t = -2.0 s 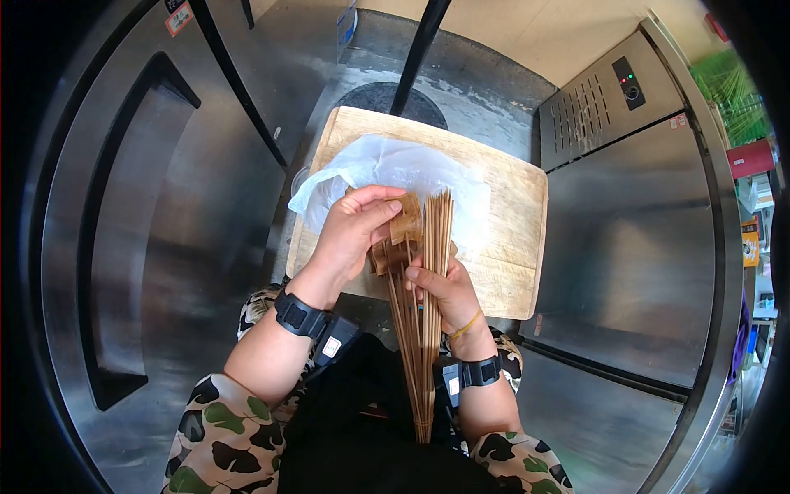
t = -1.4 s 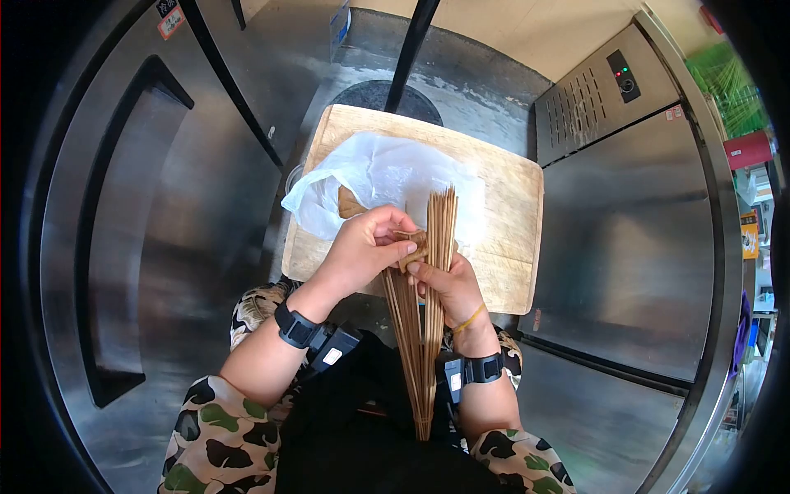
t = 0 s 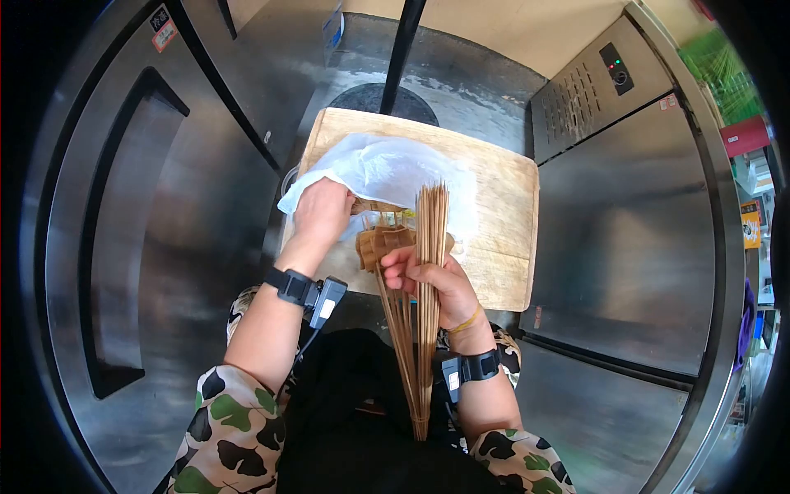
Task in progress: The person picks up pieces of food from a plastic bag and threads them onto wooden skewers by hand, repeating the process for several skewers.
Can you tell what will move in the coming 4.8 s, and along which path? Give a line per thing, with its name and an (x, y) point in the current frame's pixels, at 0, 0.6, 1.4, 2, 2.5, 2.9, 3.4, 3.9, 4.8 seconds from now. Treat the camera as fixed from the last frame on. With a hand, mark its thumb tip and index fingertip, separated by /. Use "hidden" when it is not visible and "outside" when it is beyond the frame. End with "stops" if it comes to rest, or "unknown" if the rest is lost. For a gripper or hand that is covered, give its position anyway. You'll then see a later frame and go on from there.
bundle of wooden skewers: (426, 299) (411, 297) (408, 295) (412, 295) (411, 295) (410, 295) (411, 295) (411, 295) (419, 297)
brown tofu slice: (357, 205) (365, 189) (376, 186) (385, 204) (381, 203) (379, 204) (385, 216) (385, 213) (398, 238)
left hand: (349, 194)/(349, 185) (368, 186)/(371, 176) (379, 180)/(373, 175) (383, 203)/(379, 199) (381, 193)/(377, 192) (379, 194)/(371, 184) (383, 194)/(387, 201) (381, 194)/(387, 189) (398, 241)/(394, 221)
right hand: (412, 270)/(398, 262) (391, 268)/(391, 266) (384, 266)/(387, 264) (391, 263)/(393, 262) (386, 265)/(389, 261) (387, 265)/(390, 261) (389, 265)/(392, 261) (389, 264)/(393, 262) (405, 259)/(407, 255)

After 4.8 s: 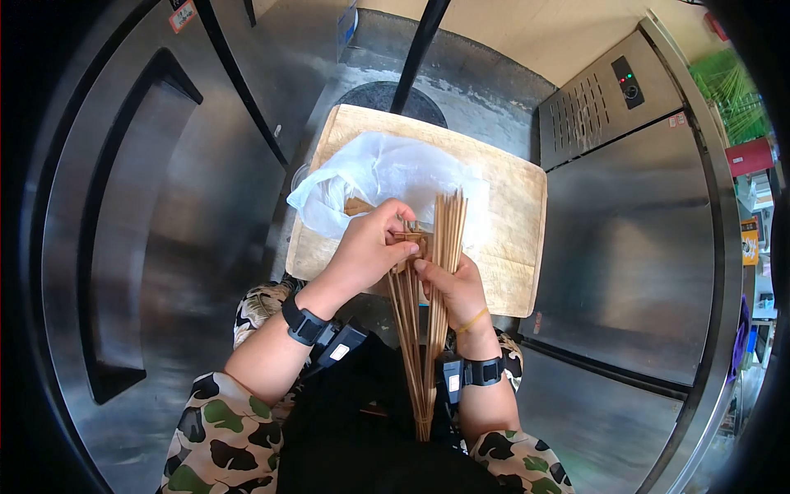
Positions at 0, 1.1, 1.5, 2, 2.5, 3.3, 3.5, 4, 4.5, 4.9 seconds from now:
brown tofu slice: (413, 242) (401, 245) (397, 245) (399, 245) (402, 246) (396, 249) (394, 248) (391, 245) hidden hidden
brown tofu slice: hidden hidden hidden hidden (367, 208) (387, 196) (395, 185) (397, 181) (410, 196) (413, 195)
left hand: (414, 245)/(411, 225) (365, 208)/(362, 201) (362, 213)/(357, 208) (347, 198)/(350, 200) (354, 191)/(353, 190) (387, 204)/(388, 167) (396, 185)/(399, 175) (397, 180)/(401, 179) (406, 199)/(408, 190) (406, 200)/(404, 192)

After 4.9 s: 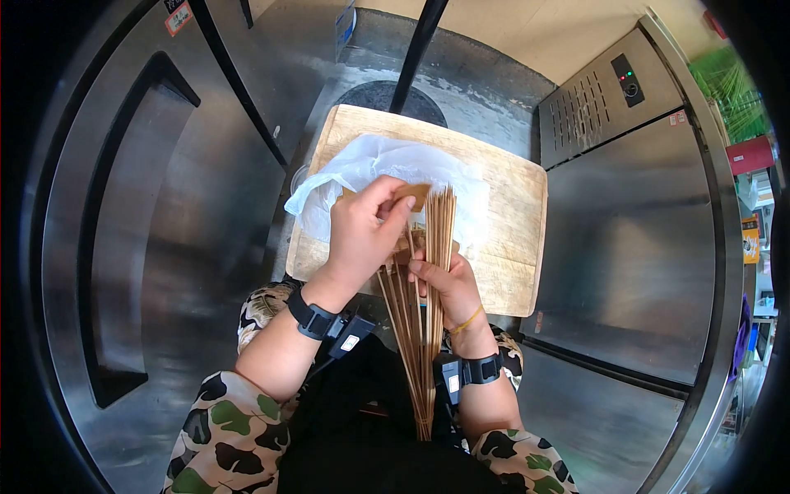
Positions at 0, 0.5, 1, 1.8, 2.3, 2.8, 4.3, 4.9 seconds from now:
brown tofu slice: (413, 196) (406, 202) (409, 216) (404, 213) (419, 231) (423, 241) (389, 243) (392, 245)
left hand: (406, 201)/(404, 193) (399, 188)/(408, 186) (400, 203)/(407, 204) (401, 198)/(408, 193) (414, 219)/(421, 211) (422, 237)/(413, 224) (352, 205)/(351, 197) (366, 213)/(360, 200)

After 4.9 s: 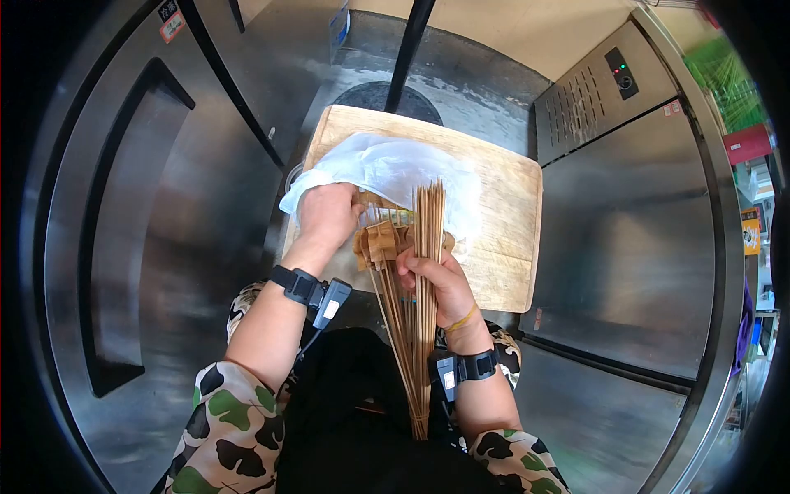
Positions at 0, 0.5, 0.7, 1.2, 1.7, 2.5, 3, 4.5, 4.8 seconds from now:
brown tofu slice: hidden hidden hidden hidden hidden (357, 203) (360, 185) (378, 179) (387, 196)
left hand: (358, 210)/(353, 197) (352, 214)/(348, 204) (352, 210)/(348, 205) (334, 190)/(336, 190) (346, 191)/(346, 184) (342, 188)/(341, 180) (360, 187)/(367, 164) (381, 171)/(385, 160) (387, 178)/(395, 177)
right hand: (411, 262)/(406, 263) (406, 262)/(401, 264) (408, 263)/(403, 265) (406, 263)/(401, 266) (406, 264)/(402, 266) (414, 266)/(408, 267) (404, 264)/(404, 255) (394, 259)/(394, 257) (397, 260)/(396, 258)

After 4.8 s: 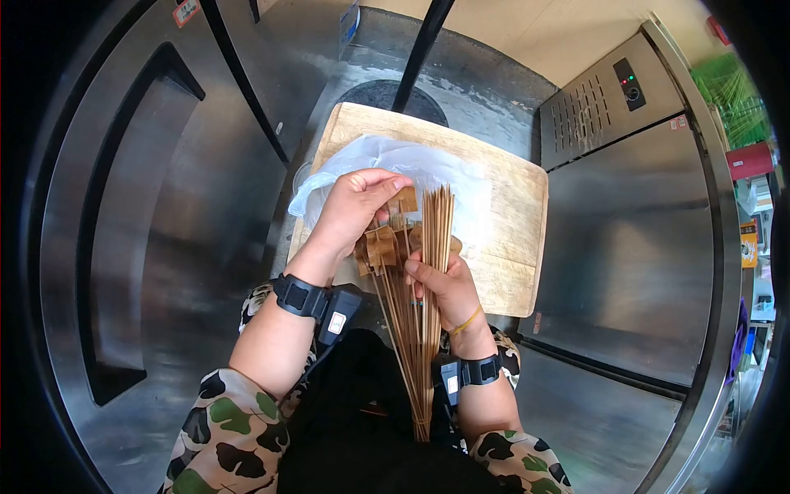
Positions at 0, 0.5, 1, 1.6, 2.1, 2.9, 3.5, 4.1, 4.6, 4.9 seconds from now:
brown tofu slice: (402, 200) (407, 217) (406, 202) (408, 205) (426, 236) (417, 237) (419, 235) hidden hidden hidden
left hand: (404, 182)/(411, 181) (406, 197)/(412, 202) (400, 185)/(407, 180) (403, 190)/(409, 183) (425, 240)/(431, 221) (424, 243)/(419, 236) (418, 246)/(405, 233) (410, 238)/(402, 235) (361, 211)/(359, 194) (359, 214)/(356, 197)

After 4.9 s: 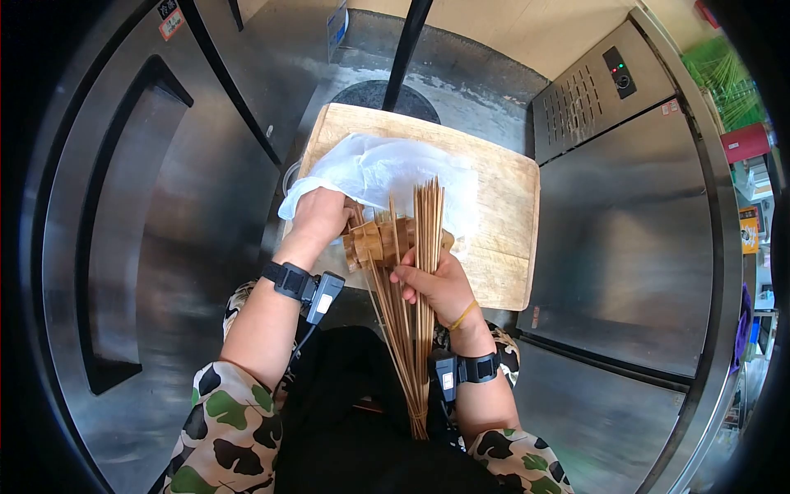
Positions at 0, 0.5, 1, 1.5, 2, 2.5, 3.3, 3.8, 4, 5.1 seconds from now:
bundle of wooden skewers: (422, 298) (420, 298) (419, 299) (418, 298) (419, 295) (410, 293) stops
brown tofu slice: (349, 204) (339, 190) (351, 159) (357, 192) (352, 159) (371, 169) (374, 180) (362, 183) (367, 193) (372, 192)
left hand: (346, 211)/(343, 194) (329, 202)/(330, 189) (340, 155)/(331, 139) (343, 199)/(351, 176) (349, 166)/(355, 168) (372, 177)/(379, 175) (372, 183)/(380, 194) (364, 172)/(370, 162) (368, 179)/(375, 175) (365, 177)/(377, 172)
right hand: (400, 269)/(404, 264) (400, 268)/(404, 263) (398, 268)/(402, 264) (398, 269)/(401, 264) (396, 267)/(400, 261) (389, 266)/(392, 259) (390, 266)/(395, 258) (383, 269)/(386, 262) stops

